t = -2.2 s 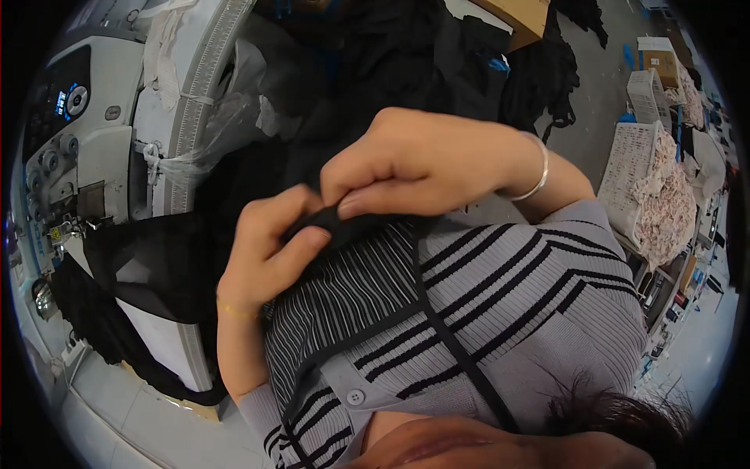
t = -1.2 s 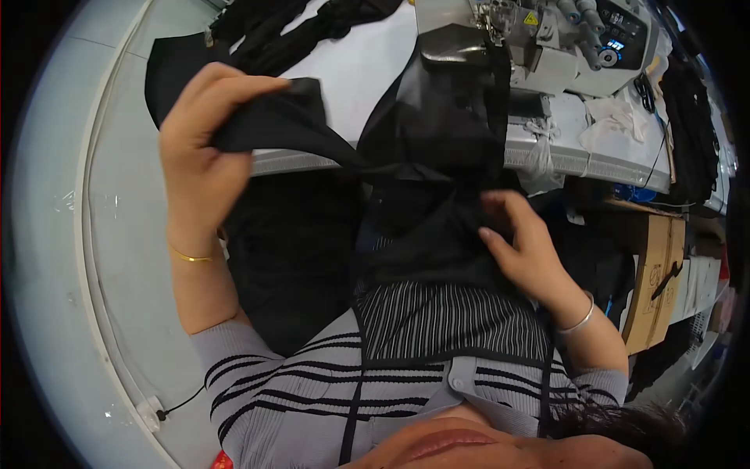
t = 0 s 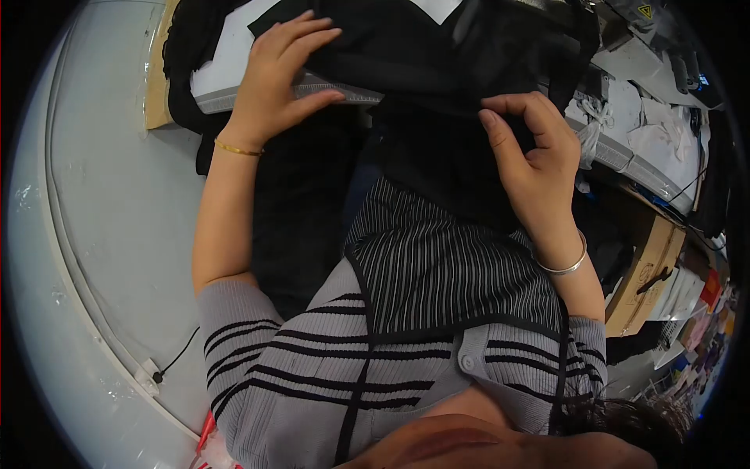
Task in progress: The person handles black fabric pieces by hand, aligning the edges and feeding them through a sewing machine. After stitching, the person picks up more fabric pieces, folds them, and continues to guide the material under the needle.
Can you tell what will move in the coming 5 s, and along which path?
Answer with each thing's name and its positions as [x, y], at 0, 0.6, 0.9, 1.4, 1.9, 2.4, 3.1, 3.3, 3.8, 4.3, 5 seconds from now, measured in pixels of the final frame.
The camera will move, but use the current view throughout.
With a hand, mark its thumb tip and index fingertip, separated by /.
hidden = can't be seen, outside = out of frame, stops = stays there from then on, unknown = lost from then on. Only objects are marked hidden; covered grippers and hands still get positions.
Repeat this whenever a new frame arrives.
black fabric garment: [428, 100] [430, 199] [459, 216] [464, 197] [471, 217] [448, 185] [480, 145] [538, 152] [530, 107] [468, 129] [437, 153]
left hand: [328, 69]/[333, 44] [365, 218]/[342, 198] [420, 232]/[394, 201] [460, 197]/[467, 177] [447, 261]/[443, 237] [413, 191]/[410, 177] [448, 108]/[450, 102] [542, 131]/[549, 118] [518, 38]/[516, 26] [466, 75]/[476, 43] [451, 109]/[459, 68]
right hand: [490, 121]/[495, 107] [453, 211]/[454, 162] [500, 221]/[491, 204] [481, 181]/[476, 182] [501, 189]/[505, 186] [472, 199]/[472, 172] [515, 205]/[523, 170] [550, 150]/[548, 121] [550, 115]/[554, 113] [502, 134]/[508, 120] [473, 171]/[464, 157]

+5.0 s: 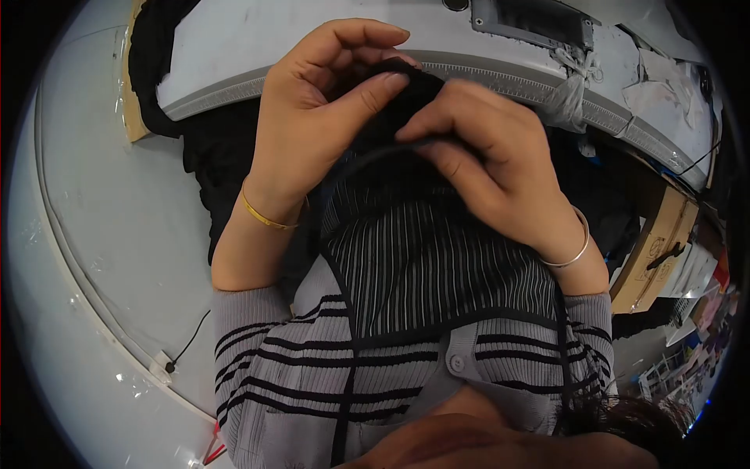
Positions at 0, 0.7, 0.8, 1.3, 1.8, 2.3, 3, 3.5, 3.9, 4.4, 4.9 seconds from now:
black fabric garment: [387, 135] [399, 134] [403, 138] [387, 151] [393, 144] [410, 146] [415, 107] [432, 118] [417, 41] [474, 65] [558, 83]
left hand: [398, 84]/[400, 37] [363, 101]/[372, 92] [370, 103]/[377, 93] [387, 95]/[393, 79] [375, 76]/[384, 67] [398, 95]/[410, 81] [349, 43]/[353, 26] [298, 61]/[293, 36] outside outside [567, 6]/outside
right hand: [433, 148]/[417, 135] [436, 138]/[435, 119] [437, 137]/[436, 119] [425, 174]/[413, 163] [414, 214]/[410, 203] [433, 117]/[446, 112] [490, 53]/[499, 56] [534, 18]/[536, 18] outside/[499, 2] [516, 24]/[514, 19] [579, 38]/[569, 33]

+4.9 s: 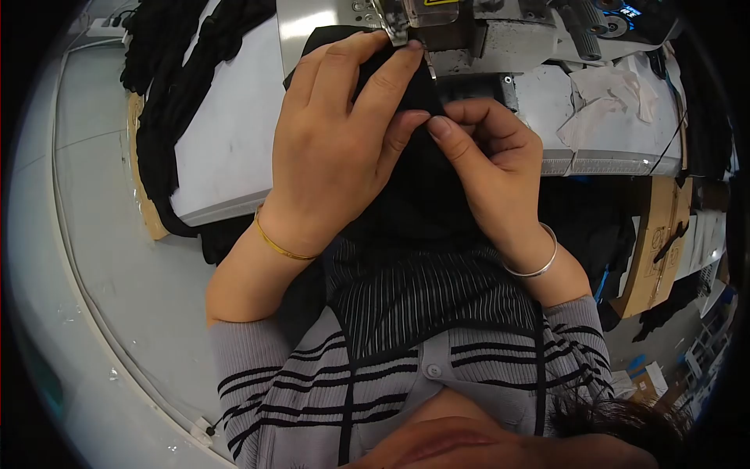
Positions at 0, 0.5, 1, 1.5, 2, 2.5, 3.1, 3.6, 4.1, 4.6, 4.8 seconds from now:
black fabric garment: [416, 170] [384, 141] [358, 138] [365, 179] [373, 178] [377, 183] [362, 99] [413, 160] [418, 190] [391, 163] [365, 163]
left hand: [416, 105]/[418, 46] [337, 121]/[311, 89] [396, 211]/[392, 173] [255, 181]/[268, 166] [417, 250]/[420, 243] [423, 249]/[425, 249] [420, 154]/[410, 163] [388, 129]/[389, 125] [401, 127]/[408, 128] [380, 84]/[381, 54] [336, 160]/[331, 136]
right hand: [435, 123]/[435, 116] [432, 106]/[438, 101] [384, 252]/[381, 231] [421, 114]/[423, 105] [412, 146]/[427, 101] [426, 200]/[431, 193] [431, 137]/[422, 105] [419, 148]/[430, 137] [424, 160]/[425, 112] [420, 109]/[425, 91] [384, 139]/[385, 131]

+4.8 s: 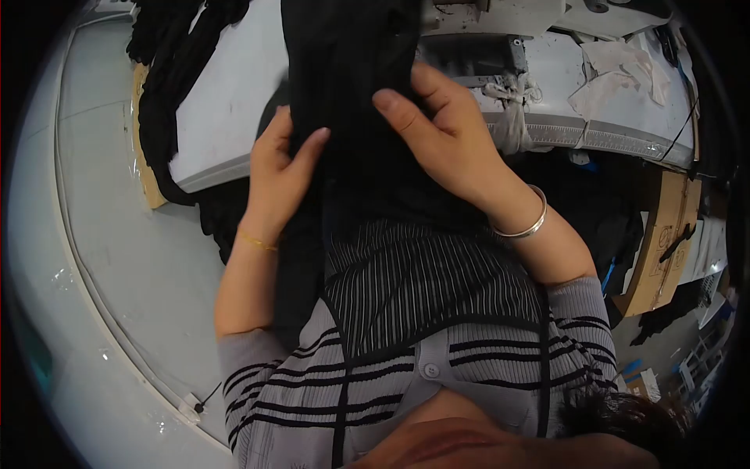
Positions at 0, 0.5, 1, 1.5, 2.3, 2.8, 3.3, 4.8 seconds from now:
black fabric garment: [357, 129] [303, 180] [366, 175] [331, 176] [349, 208] [358, 272] [371, 274] [273, 174]
left hand: [327, 129]/[322, 105] [258, 78]/[244, 52] [339, 108]/[319, 84] [242, 227]/[224, 215] [237, 235]/[229, 239] [282, 293]/[275, 306] [375, 299]/[377, 308] [214, 364]/[191, 352]
right hand: [377, 97]/[379, 91] [334, 293]/[349, 268] [367, 248]/[400, 243] [404, 163]/[399, 151] [380, 239]/[385, 210] [406, 287]/[413, 280] [391, 307]/[398, 300] [388, 44]/[381, 30]

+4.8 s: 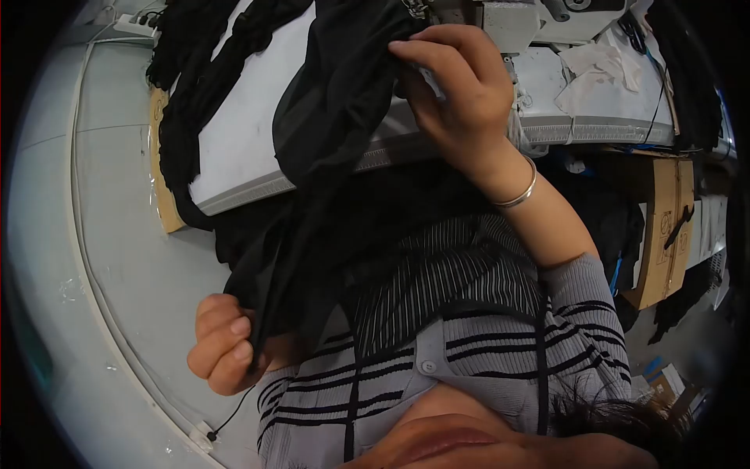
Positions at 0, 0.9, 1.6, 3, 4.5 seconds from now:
black fabric garment: [334, 152] [358, 179] [364, 193] [344, 216] [353, 222]
left hand: [251, 353]/[227, 340] [329, 378]/[300, 367] [372, 368]/[359, 369] [341, 361]/[314, 352] [357, 351]/[345, 355]
right hand: [410, 63]/[409, 51] [424, 94]/[429, 79] [422, 57]/[424, 38] [408, 141]/[396, 134] [400, 179]/[391, 170]

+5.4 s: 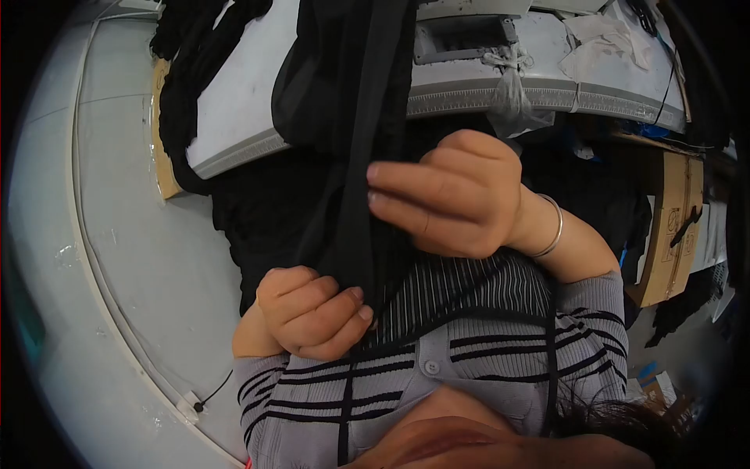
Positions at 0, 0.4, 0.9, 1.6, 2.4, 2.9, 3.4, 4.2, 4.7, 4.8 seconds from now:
black fabric garment: [352, 141] [372, 117] [379, 122] [377, 127] [391, 86] [392, 63] [381, 53] [378, 40] [377, 26] [377, 19]
left hand: [359, 297]/[362, 308] [382, 296]/[391, 308] [401, 296]/[418, 307] [398, 297]/[413, 308] [442, 275]/[454, 264] [457, 213]/[469, 200] [440, 150]/[444, 140] [430, 109]/[430, 87] [420, 79]/[423, 62] [423, 63]/[425, 44]
right hand: [415, 200]/[388, 191] [411, 25]/[413, 23] [409, 24]/[412, 25] [404, 33]/[405, 32] [419, 36]/[402, 15] [423, 32]/[405, 14] [412, 41]/[403, 22] [416, 32]/[400, 17] [435, 23]/[416, 12] [441, 20]/[418, 11]

